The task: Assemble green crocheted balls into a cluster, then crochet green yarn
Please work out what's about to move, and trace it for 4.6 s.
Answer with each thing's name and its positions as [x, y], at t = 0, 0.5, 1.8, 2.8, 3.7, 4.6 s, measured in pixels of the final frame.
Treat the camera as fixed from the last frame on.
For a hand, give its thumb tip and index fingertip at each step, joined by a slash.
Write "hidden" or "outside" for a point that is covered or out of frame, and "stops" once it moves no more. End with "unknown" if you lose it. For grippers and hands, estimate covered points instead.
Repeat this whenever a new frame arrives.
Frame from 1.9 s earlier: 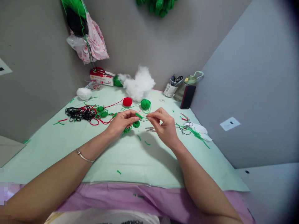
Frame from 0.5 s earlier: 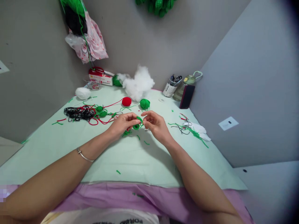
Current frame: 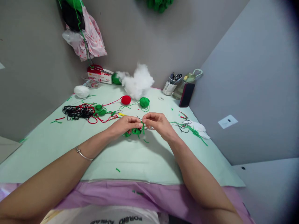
left hand: [144, 124]/[140, 128] [145, 124]/[139, 128] [141, 118]/[137, 120] [142, 121]/[140, 124] [142, 121]/[139, 125] [138, 115]/[136, 114]
right hand: [141, 121]/[142, 122] [145, 116]/[145, 120] [149, 124]/[148, 120] [143, 118]/[144, 127] [143, 117]/[144, 128] [139, 126]/[136, 113]

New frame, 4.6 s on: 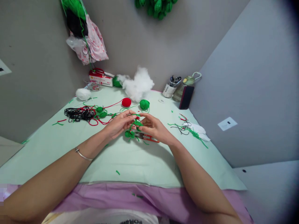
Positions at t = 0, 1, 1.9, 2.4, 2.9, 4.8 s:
green crocheted ball cluster with loop: [134, 128] [146, 127] [148, 123] [145, 122] [115, 109] [122, 113]
orange thread snips: [149, 138] [149, 138] [149, 138] [149, 138] [146, 135] [164, 132]
left hand: [138, 117]/[136, 116] [143, 125]/[144, 124] [147, 131]/[144, 129] [147, 127]/[148, 120] [117, 98]/[118, 99] [125, 104]/[126, 106]
right hand: [139, 128]/[136, 116] [151, 112]/[151, 115] [157, 108]/[158, 110] [148, 113]/[150, 114] [148, 139]/[144, 135] [180, 99]/[188, 96]

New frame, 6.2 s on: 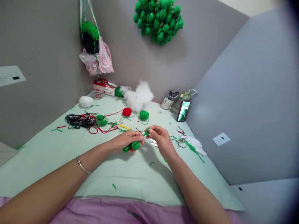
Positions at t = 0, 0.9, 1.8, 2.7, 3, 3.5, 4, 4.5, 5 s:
green crocheted ball cluster with loop: [135, 144] [144, 143] [142, 150] stops
small green crocheted ball: [103, 123] [103, 123] [103, 123] [103, 123] [103, 123] [103, 123] [103, 123] [123, 115] [132, 115]
small red and green crocheted piece: [114, 124] [114, 124] [114, 124] [116, 110] [129, 106] [130, 127] [118, 134] stops
left hand: [145, 138]/[141, 144] [145, 147]/[145, 146] [108, 124]/[107, 120] [113, 110]/[115, 110] [115, 111]/[116, 115] [107, 107]/[105, 109] [110, 120]/[109, 118] [107, 117]/[105, 115] [131, 120]/[132, 116]
right hand: [148, 130]/[148, 133] [152, 127]/[152, 130] [132, 134]/[134, 141] [116, 111]/[117, 112] [128, 107]/[130, 108] [132, 128]/[130, 128] [117, 123]/[117, 120] [123, 118]/[122, 114] [130, 116]/[128, 117]

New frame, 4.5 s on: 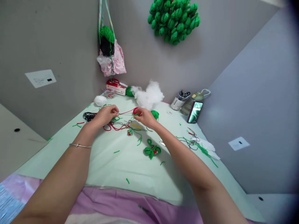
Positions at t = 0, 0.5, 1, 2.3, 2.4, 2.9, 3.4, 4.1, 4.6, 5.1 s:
small green crocheted ball: [137, 114] [148, 114] [162, 130] [145, 137] [145, 137] hidden hidden hidden hidden hidden
left hand: [120, 115]/[118, 114] [144, 119]/[143, 116] [142, 116]/[144, 120] [148, 123]/[152, 124] [149, 124]/[154, 125] [151, 132]/[156, 126] [149, 131]/[154, 122] stops
right hand: [134, 117]/[134, 113] [143, 116]/[140, 116] [155, 124]/[152, 125] [158, 128]/[157, 124] [160, 126]/[160, 124] [154, 128]/[154, 130] [155, 129]/[150, 129] [155, 129]/[150, 131] [155, 129]/[150, 131] [154, 130]/[152, 134]

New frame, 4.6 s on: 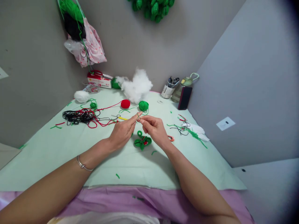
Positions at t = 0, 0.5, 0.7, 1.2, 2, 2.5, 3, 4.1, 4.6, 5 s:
small green crocheted ball: hidden hidden hidden hidden hidden [129, 133] [129, 133] [129, 133] [130, 133] [135, 131]
left hand: [135, 122]/[140, 113] [135, 123]/[140, 113] [136, 123]/[141, 114] [132, 124]/[142, 115] [132, 123]/[141, 117] [136, 118]/[135, 119] [135, 118]/[134, 121] [137, 118]/[136, 119] stops

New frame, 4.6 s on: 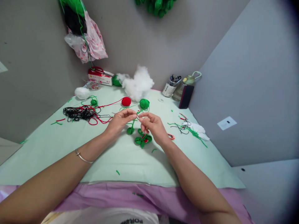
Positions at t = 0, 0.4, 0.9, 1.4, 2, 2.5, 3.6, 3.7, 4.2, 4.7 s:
small green crocheted ball: [130, 131] [136, 129] [148, 123] [144, 125] [140, 124] stops
left hand: [138, 116]/[136, 116] [138, 115]/[136, 115] [136, 115]/[134, 117] [130, 105]/[130, 111] [137, 118]/[142, 115] [137, 119]/[141, 114] [134, 119]/[140, 111] stops
right hand: [139, 118]/[141, 118] [139, 118]/[140, 120] [154, 110]/[155, 112] [150, 114]/[150, 116] [143, 115]/[142, 118] [149, 112]/[148, 115] [143, 116]/[140, 117] stops

